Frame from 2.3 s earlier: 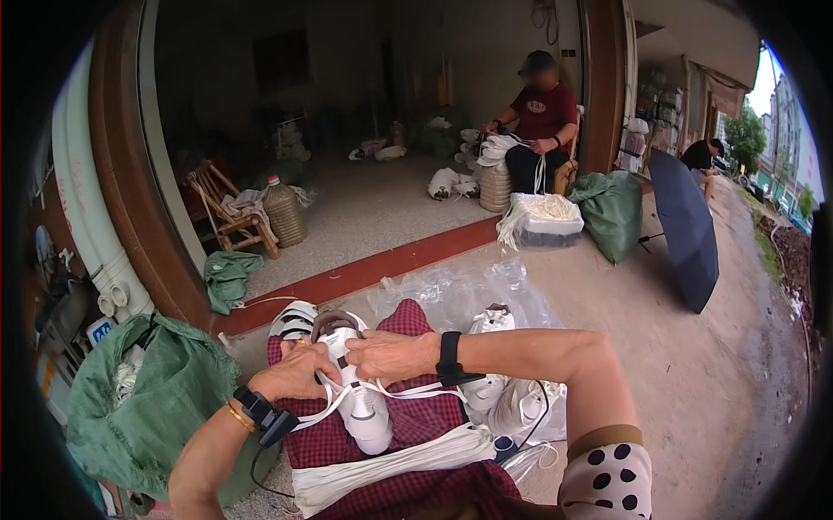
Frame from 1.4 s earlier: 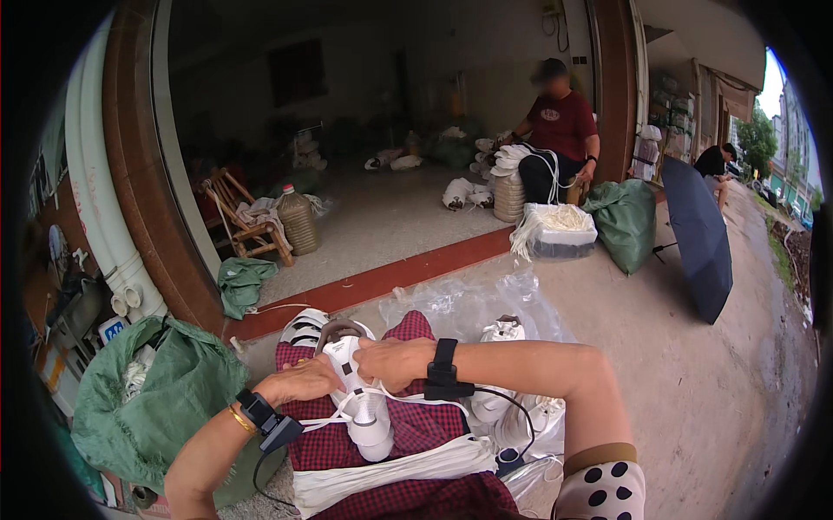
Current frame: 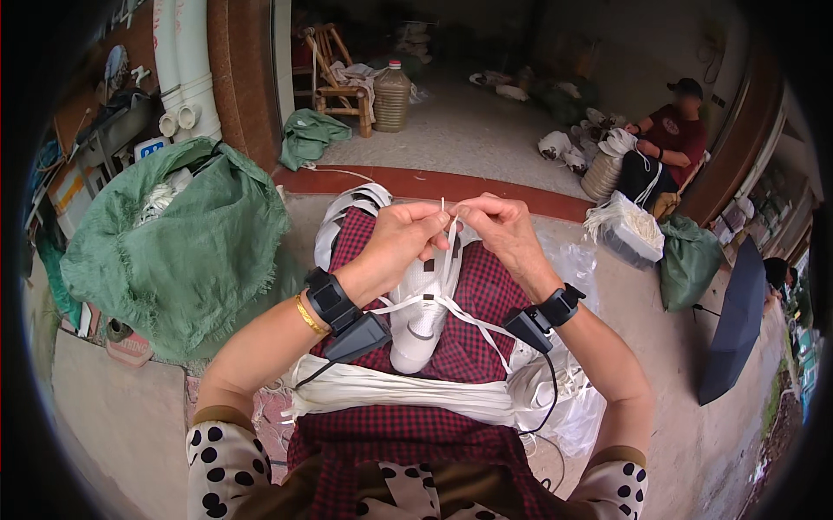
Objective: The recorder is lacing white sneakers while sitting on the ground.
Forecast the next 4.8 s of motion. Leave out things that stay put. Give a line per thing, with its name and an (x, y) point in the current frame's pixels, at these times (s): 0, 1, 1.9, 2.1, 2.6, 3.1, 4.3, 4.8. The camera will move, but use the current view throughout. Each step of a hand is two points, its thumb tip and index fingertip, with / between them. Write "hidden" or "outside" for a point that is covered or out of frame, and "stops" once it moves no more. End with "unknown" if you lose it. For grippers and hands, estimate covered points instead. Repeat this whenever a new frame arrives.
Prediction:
white shoelace: (432, 296) (417, 246) (420, 298) (425, 297) (396, 205) (412, 259) (446, 197) (407, 194)
left hand: (445, 215)/(455, 214) outside outside outside outside (389, 319)/(396, 305) (414, 359)/(439, 337) (411, 269)/(413, 271)
right hand: (461, 209)/(451, 211) (472, 303)/(464, 292) (481, 296)/(479, 287) (487, 300)/(482, 286) (407, 213)/(409, 237) (427, 218)/(438, 229) (439, 103)/(450, 105) (446, 149)/(469, 187)

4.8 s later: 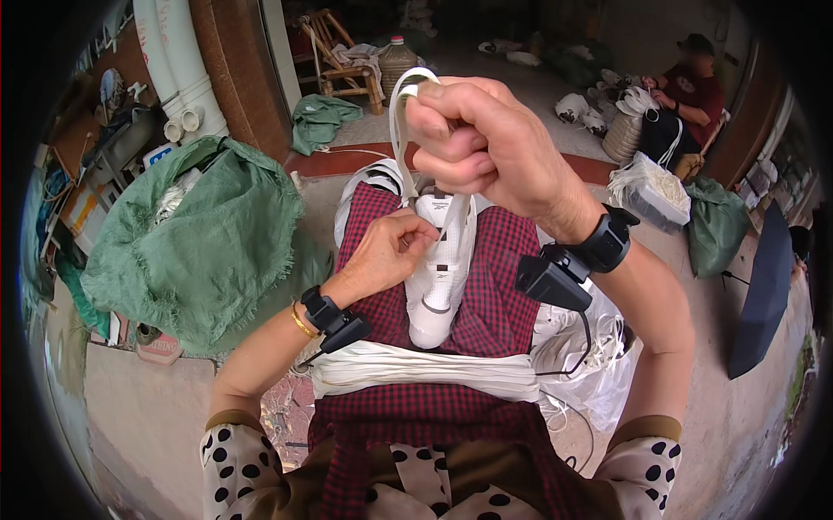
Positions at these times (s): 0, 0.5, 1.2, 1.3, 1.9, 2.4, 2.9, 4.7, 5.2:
white shoelace: (406, 162) (408, 172) (436, 255) (442, 256) (442, 249) (433, 244) (435, 236) (439, 262) (428, 260)
left hand: (424, 241)/(427, 242) (414, 210)/(423, 209) (273, 194)/(287, 201) (268, 203)/(283, 210) (409, 256)/(404, 254) (430, 267)/(428, 249) (445, 273)/(459, 259) (235, 233)/(241, 223) unknown
right hand: (429, 105)/(462, 144) (468, 60)/(475, 125) (672, 125)/(676, 143) (651, 149)/(650, 161) (471, 248)/(484, 246) (429, 210)/(451, 218) (423, 211)/(446, 223) (614, 247)/(616, 241) (726, 265)/(728, 266)

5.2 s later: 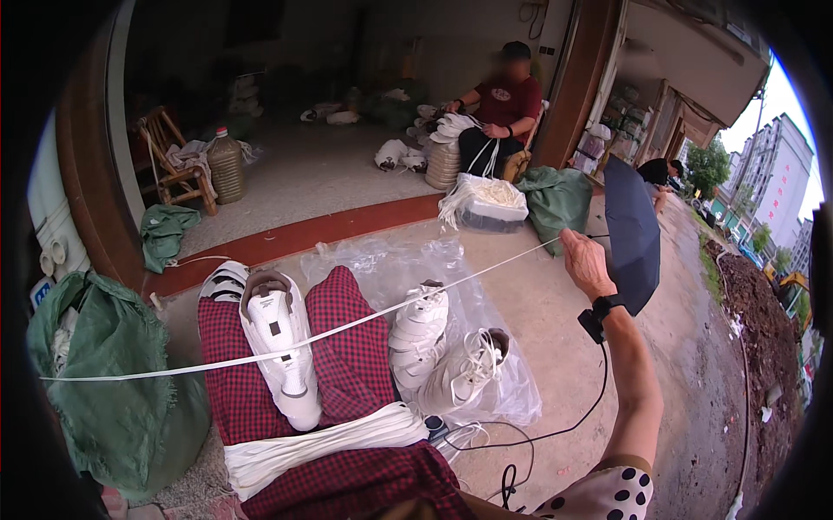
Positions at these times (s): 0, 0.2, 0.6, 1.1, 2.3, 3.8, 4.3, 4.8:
right hand: (564, 241)/(567, 241) (588, 233)/(588, 230) (488, 248)/(483, 242) (311, 328)/(313, 327) (315, 332)/(320, 327) (275, 312)/(287, 316) (284, 283)/(282, 298) (278, 335)/(272, 325)

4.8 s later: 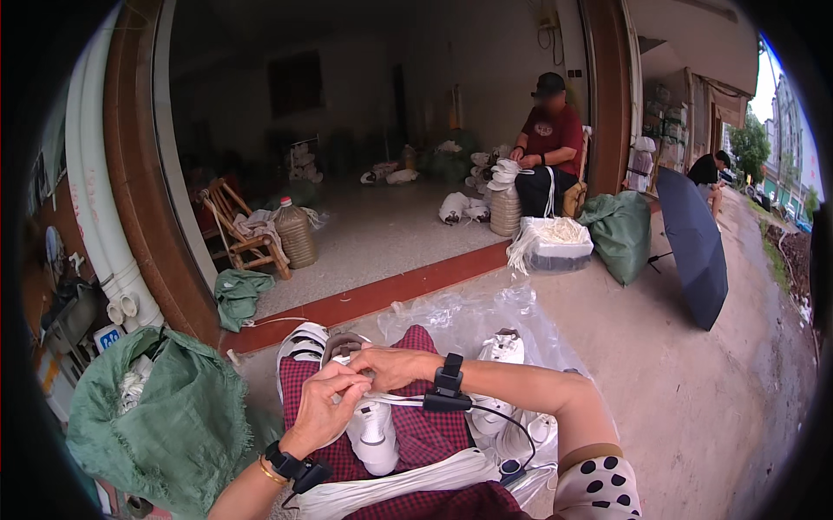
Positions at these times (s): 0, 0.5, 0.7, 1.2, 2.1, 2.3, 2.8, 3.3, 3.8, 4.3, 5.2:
white shoelace: (371, 398) (357, 386) (365, 390) (367, 400) (358, 390) (358, 393) (366, 397) (364, 399) (366, 388) stops
left hand: (362, 388)/(367, 382) (167, 360)/(168, 366) (251, 375)/(240, 356) (336, 397)/(332, 394) (286, 388)/(284, 396) (294, 393)/(288, 390) (355, 420)/(348, 410) (360, 413)/(350, 412) (336, 409)/(333, 395) (311, 394)/(308, 398) (220, 408)/(220, 405)
right hand: (355, 388)/(349, 379) (513, 250)/(508, 263) (467, 320)/(470, 312) (390, 407)/(388, 402) (393, 385)/(383, 376) (388, 384)/(380, 375) (377, 387)/(365, 381) (368, 384)/(371, 382) (415, 349)/(408, 329) (391, 384)/(371, 371) (498, 327)/(489, 325)

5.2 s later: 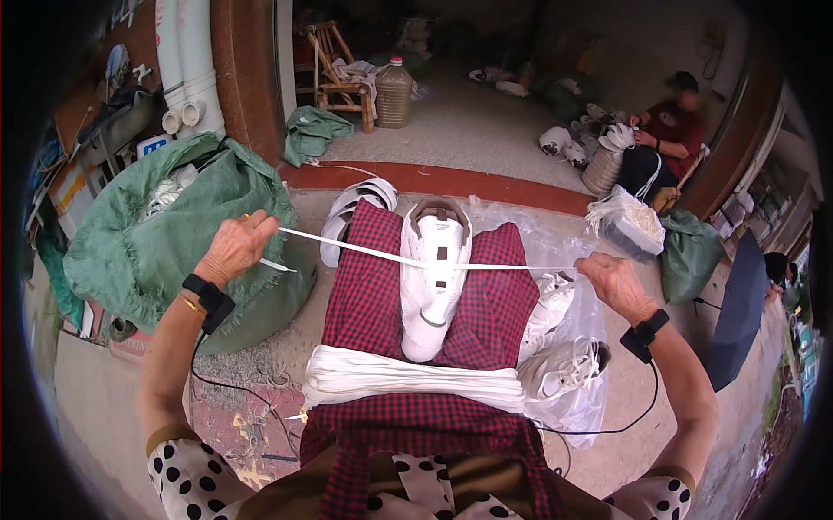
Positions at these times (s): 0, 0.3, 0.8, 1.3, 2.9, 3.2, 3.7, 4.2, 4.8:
white shoelace: (440, 266) (444, 266) (480, 270) (442, 270) (433, 272) (432, 266) (429, 277) (432, 274) (437, 269)
left hand: (267, 233)/(269, 229) (165, 222)/(167, 214) (101, 223)/(103, 201) (375, 228)/(381, 217) (403, 261)/(415, 255) (396, 252)/(405, 253) (402, 258)/(395, 255) (403, 264)/(397, 261) (416, 215)/(420, 214)
right hand: (591, 271)/(585, 265) (660, 259)/(661, 255) (726, 262)/(728, 253) (488, 263)/(491, 262) (461, 267)/(455, 253) (458, 260)/(460, 257) (451, 268)/(444, 251) (447, 207)/(442, 226) (437, 215)/(428, 212)

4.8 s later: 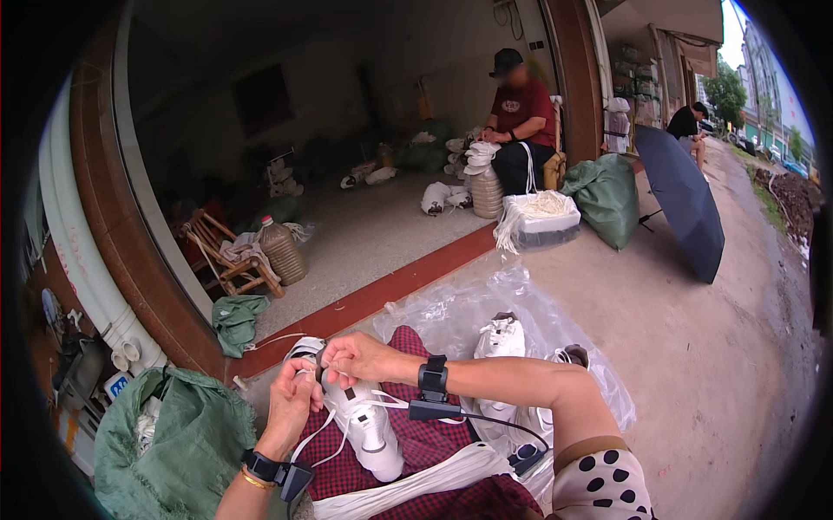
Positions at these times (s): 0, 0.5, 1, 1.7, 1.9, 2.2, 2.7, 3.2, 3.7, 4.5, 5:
white shoelace: (358, 404) (358, 409) (357, 406) (366, 406) (368, 405) (367, 406) (365, 405) (362, 412) (309, 412) (345, 403) (346, 400)
left hand: (314, 375)/(318, 371) (319, 400)/(328, 398) (316, 424)/(329, 422) (331, 421)/(339, 420) (337, 428)/(344, 424) (335, 429)/(344, 427) (336, 429)/(345, 427) (342, 430)/(348, 423) (335, 425)/(341, 419) (313, 399)/(318, 396) (346, 413)/(347, 413)
right hand: (331, 363)/(324, 365) (318, 354)/(316, 359) (360, 374)/(362, 369) (368, 384)/(372, 376) (370, 384)/(372, 377) (369, 380)/(366, 378) (371, 373)/(363, 371) (361, 387)/(362, 383) (168, 343)/(187, 359) (374, 386)/(363, 380) (357, 394)/(350, 385)

